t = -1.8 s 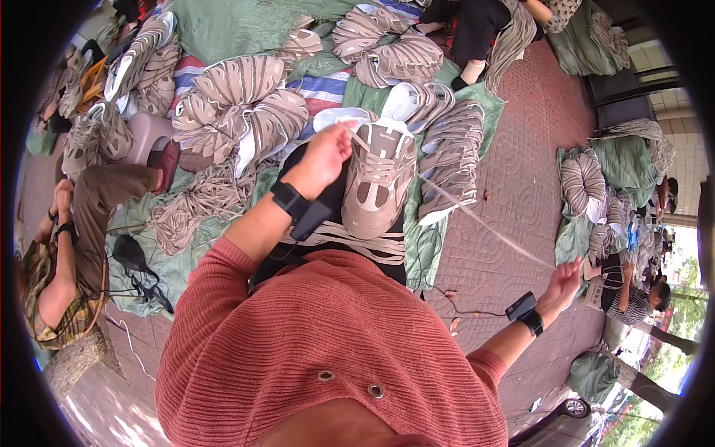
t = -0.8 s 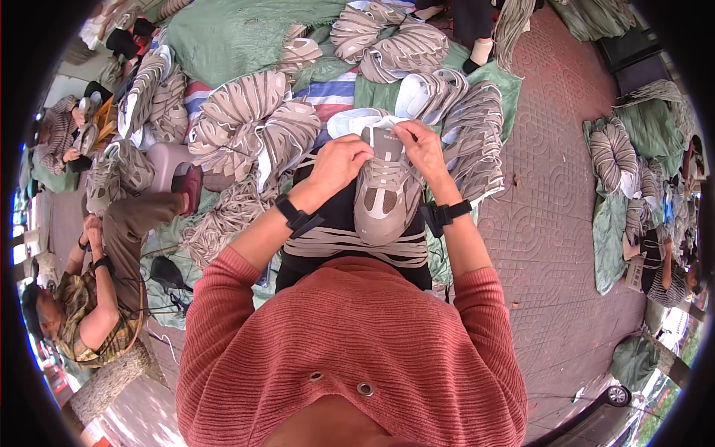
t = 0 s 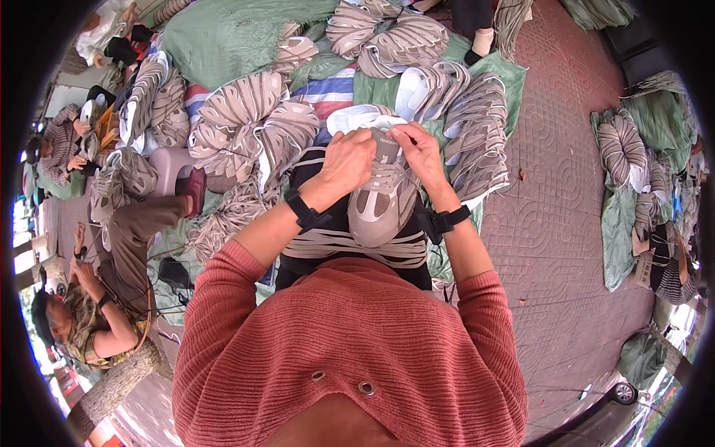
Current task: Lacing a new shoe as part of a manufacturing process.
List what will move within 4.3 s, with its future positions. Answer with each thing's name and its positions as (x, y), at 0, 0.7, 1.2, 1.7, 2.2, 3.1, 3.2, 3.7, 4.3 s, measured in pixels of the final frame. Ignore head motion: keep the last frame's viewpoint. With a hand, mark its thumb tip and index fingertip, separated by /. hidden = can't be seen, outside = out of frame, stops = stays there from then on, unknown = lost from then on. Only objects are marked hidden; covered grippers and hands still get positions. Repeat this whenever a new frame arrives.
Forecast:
taupe sneaker with white lining: (382, 186) (385, 185) (383, 185) (382, 183) (385, 182) (390, 177) (392, 175) (394, 180) (401, 180)
flat taupe shoelace: (383, 174) (381, 174) (383, 171) (380, 169) (380, 172) (381, 169) (379, 167) (380, 173) (398, 169)
left hand: (367, 156)/(369, 156) (365, 152)/(366, 151) (370, 158)/(372, 156) (365, 151)/(368, 146) (372, 154)/(371, 150) (363, 152)/(372, 141) (354, 143)/(365, 131) (368, 152)/(370, 144) (365, 155)/(364, 148)
right hand: (395, 132)/(390, 132) (392, 142)/(393, 122) (392, 154)/(388, 131) (398, 144)/(397, 126) (392, 154)/(394, 152) (386, 158)/(391, 154) (390, 153)/(392, 152) (392, 156)/(397, 153) (595, 222)/(598, 211)

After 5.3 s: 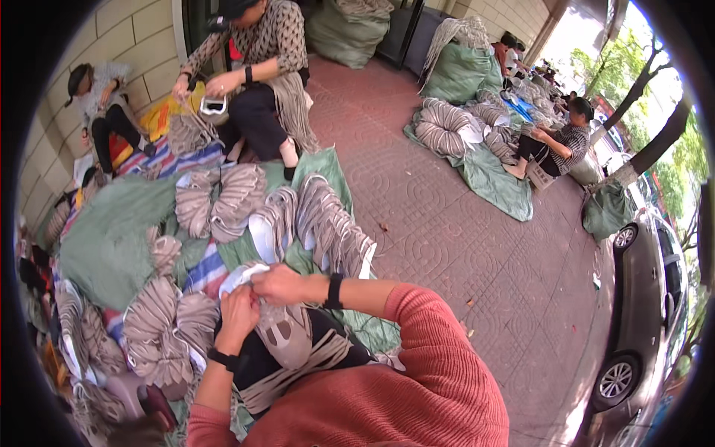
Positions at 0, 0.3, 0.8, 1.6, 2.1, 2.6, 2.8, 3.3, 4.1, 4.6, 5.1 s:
left hand: (253, 302)/(252, 298) (255, 316)/(256, 307) (265, 294)/(263, 288) (270, 297)/(265, 293) (295, 320)/(291, 315) (282, 318)/(276, 313) (254, 293)/(252, 290) (256, 307)/(255, 301) (132, 417)/(128, 417) (140, 421)/(138, 422) (235, 309)/(236, 305)
right hand: (265, 299)/(263, 293) (284, 297)/(278, 293) (283, 265)/(270, 259) (270, 270)/(266, 267) (286, 281)/(284, 280) (275, 288)/(271, 287) (276, 286)/(266, 282) (274, 300)/(262, 290) (356, 341)/(346, 338) (419, 187)/(413, 188) (276, 244)/(273, 248)

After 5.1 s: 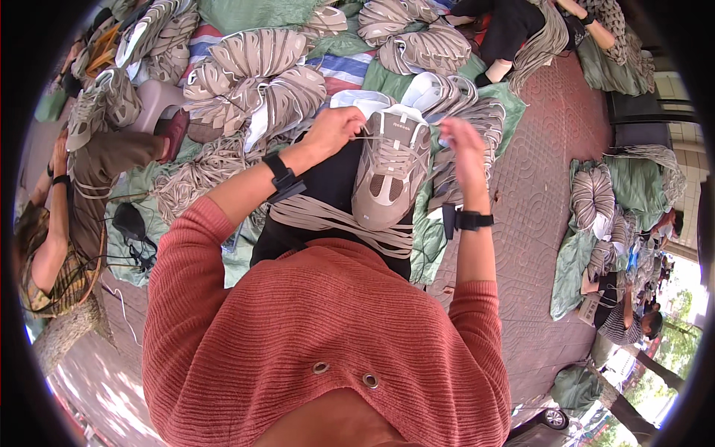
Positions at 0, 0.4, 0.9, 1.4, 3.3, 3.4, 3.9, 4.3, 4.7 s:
taupe sneaker with white lining: (391, 168) (389, 171) (383, 183) (389, 177) stops
left hand: (359, 125)/(362, 123) (373, 132)/(369, 134) (375, 136)/(369, 140) (381, 142)/(375, 138) (396, 142)/(396, 136) (396, 142)/(396, 137) (267, 92)/(265, 113) (393, 138)/(394, 133) (391, 145)/(399, 137)
right hand: (454, 123)/(446, 122) (391, 133)/(387, 128) (394, 139)/(391, 129) (399, 140)/(395, 129) (439, 151)/(432, 143) (434, 150)/(426, 141) (425, 144)/(426, 140) (415, 154)/(413, 156) (407, 150)/(409, 147)

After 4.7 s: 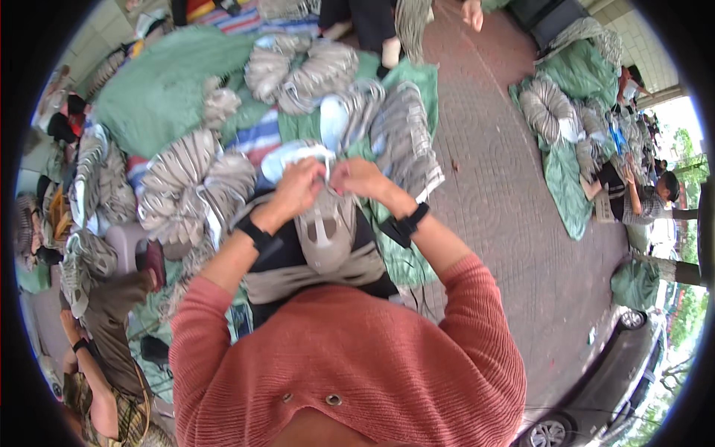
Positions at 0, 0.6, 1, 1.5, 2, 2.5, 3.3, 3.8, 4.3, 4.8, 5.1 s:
flat taupe shoelace: (324, 202) (317, 200) (316, 191) (314, 199) (320, 196) (326, 194) (307, 199) (307, 193) (325, 194) (302, 192) (314, 203)
left hand: (318, 188)/(321, 177) (279, 168)/(281, 161) (121, 153)/(119, 151) (172, 134)/(174, 144) (164, 122)/(164, 125) (157, 143)/(162, 138) (173, 141)/(180, 133) (156, 152)/(160, 150) (118, 180)/(120, 173) (104, 198)/(108, 191) (198, 197)/(199, 195)
right hand: (335, 183)/(337, 179) (327, 188)/(326, 176) (335, 169)/(331, 169) (331, 188)/(330, 185) (339, 172)/(341, 170) (346, 180)/(340, 174) (324, 187)/(326, 181) (326, 190)/(324, 181) (320, 190)/(322, 183) (300, 220)/(294, 216) (391, 180)/(382, 183)

